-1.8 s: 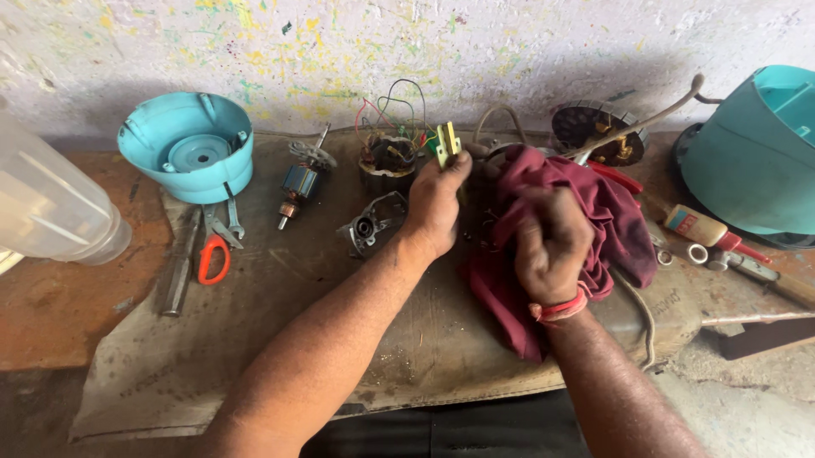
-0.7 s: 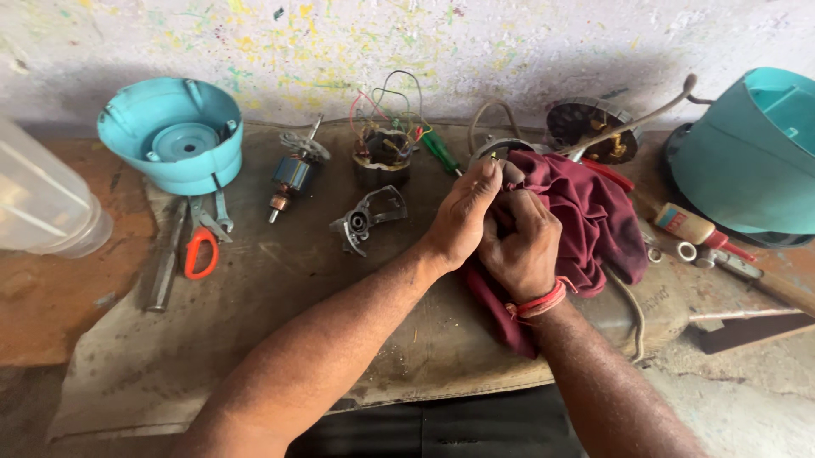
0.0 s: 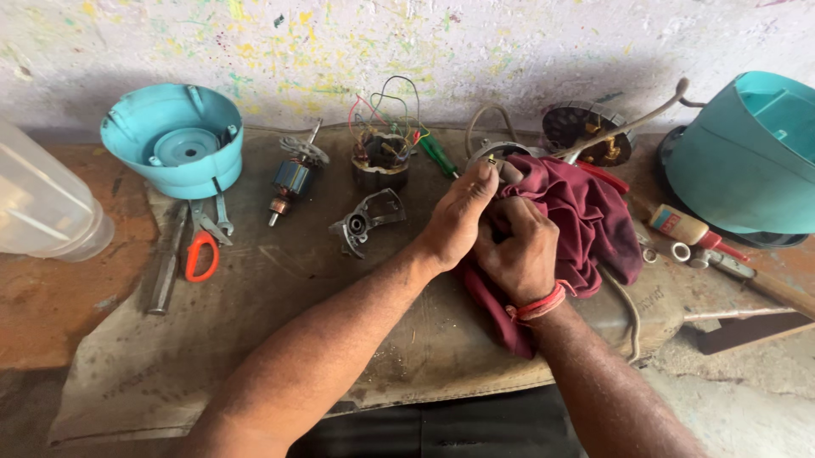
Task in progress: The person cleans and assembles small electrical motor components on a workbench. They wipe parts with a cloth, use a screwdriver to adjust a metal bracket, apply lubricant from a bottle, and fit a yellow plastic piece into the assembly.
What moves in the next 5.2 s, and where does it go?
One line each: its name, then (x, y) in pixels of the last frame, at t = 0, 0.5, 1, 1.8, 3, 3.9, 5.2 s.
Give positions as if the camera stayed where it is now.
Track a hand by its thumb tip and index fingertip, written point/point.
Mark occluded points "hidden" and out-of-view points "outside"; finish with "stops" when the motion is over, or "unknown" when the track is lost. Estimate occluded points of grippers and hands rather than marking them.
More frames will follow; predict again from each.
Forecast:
maroon cloth: (568, 235) (568, 235) (568, 235) (568, 235) (568, 235) (575, 231) (541, 230)
yellow plastic brush holder plate: (493, 165) (511, 181) (518, 212) (499, 198) (525, 192) (498, 170) (488, 178)
left hand: (487, 172)/(513, 179) (506, 187)/(531, 190) (537, 235)/(549, 195) (516, 208)/(532, 186) (520, 197)/(538, 185) (490, 170)/(512, 161) (479, 167)/(507, 163)
right hand: (482, 222)/(495, 216) (502, 202)/(510, 205) (503, 210)/(514, 208) (500, 219)/(505, 195) (501, 197)/(518, 192) (488, 216)/(488, 192) (575, 212)/(553, 192)

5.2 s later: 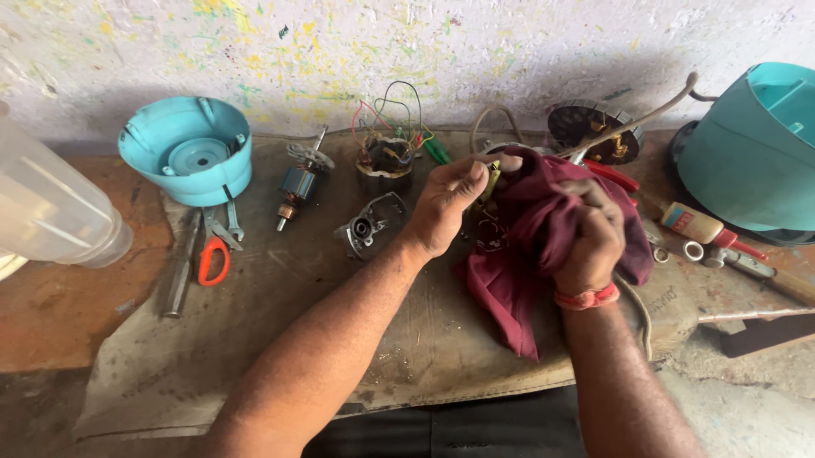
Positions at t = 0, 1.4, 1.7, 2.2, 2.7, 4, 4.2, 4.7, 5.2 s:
maroon cloth: (548, 232) (612, 208) stops
yellow plastic brush holder plate: (490, 181) (483, 192) (490, 190) (489, 179) (469, 200) (447, 210) (446, 213) (429, 216) (421, 218)
silver metal motor bracket: (371, 225) (371, 225) (371, 225) (397, 222) (401, 216) (407, 228) stops
left hand: (481, 170)/(510, 165) (495, 185)/(490, 139) (385, 273)/(348, 189) (373, 260)/(370, 223) (377, 250)/(366, 219) stops
right hand: (583, 213)/(559, 193) (503, 203)/(509, 177) (509, 191)/(501, 176) (506, 166)/(502, 152) (491, 192)/(488, 183) (472, 202)/(471, 195) (469, 208)/(468, 200) (454, 213)/(451, 201) (450, 215)/(439, 193)

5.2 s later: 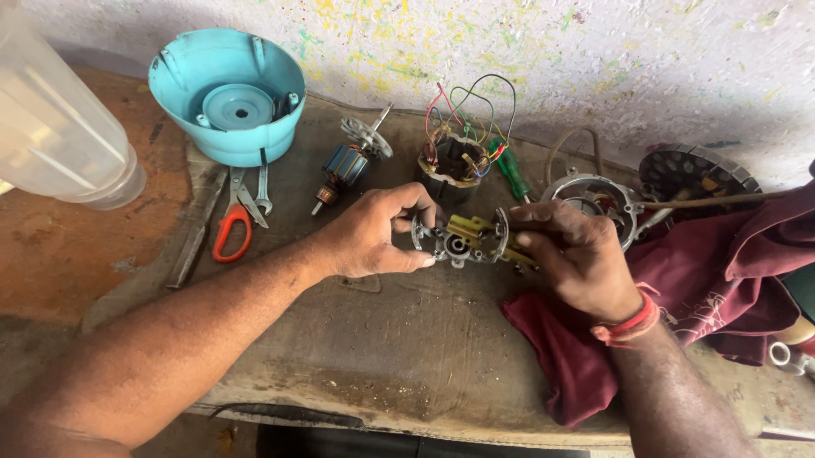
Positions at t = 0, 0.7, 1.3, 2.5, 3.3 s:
yellow plastic brush holder plate: (485, 238) (480, 232) (471, 229) (460, 234) (463, 229)
left hand: (427, 263)/(427, 225) (422, 263)/(426, 225) (421, 263)/(443, 199) (424, 266)/(446, 213) (426, 254)/(435, 210)
right hand: (520, 243)/(514, 216) (520, 259)/(532, 241) (513, 263)/(526, 249) (516, 251)/(515, 236) (516, 250)/(517, 239)

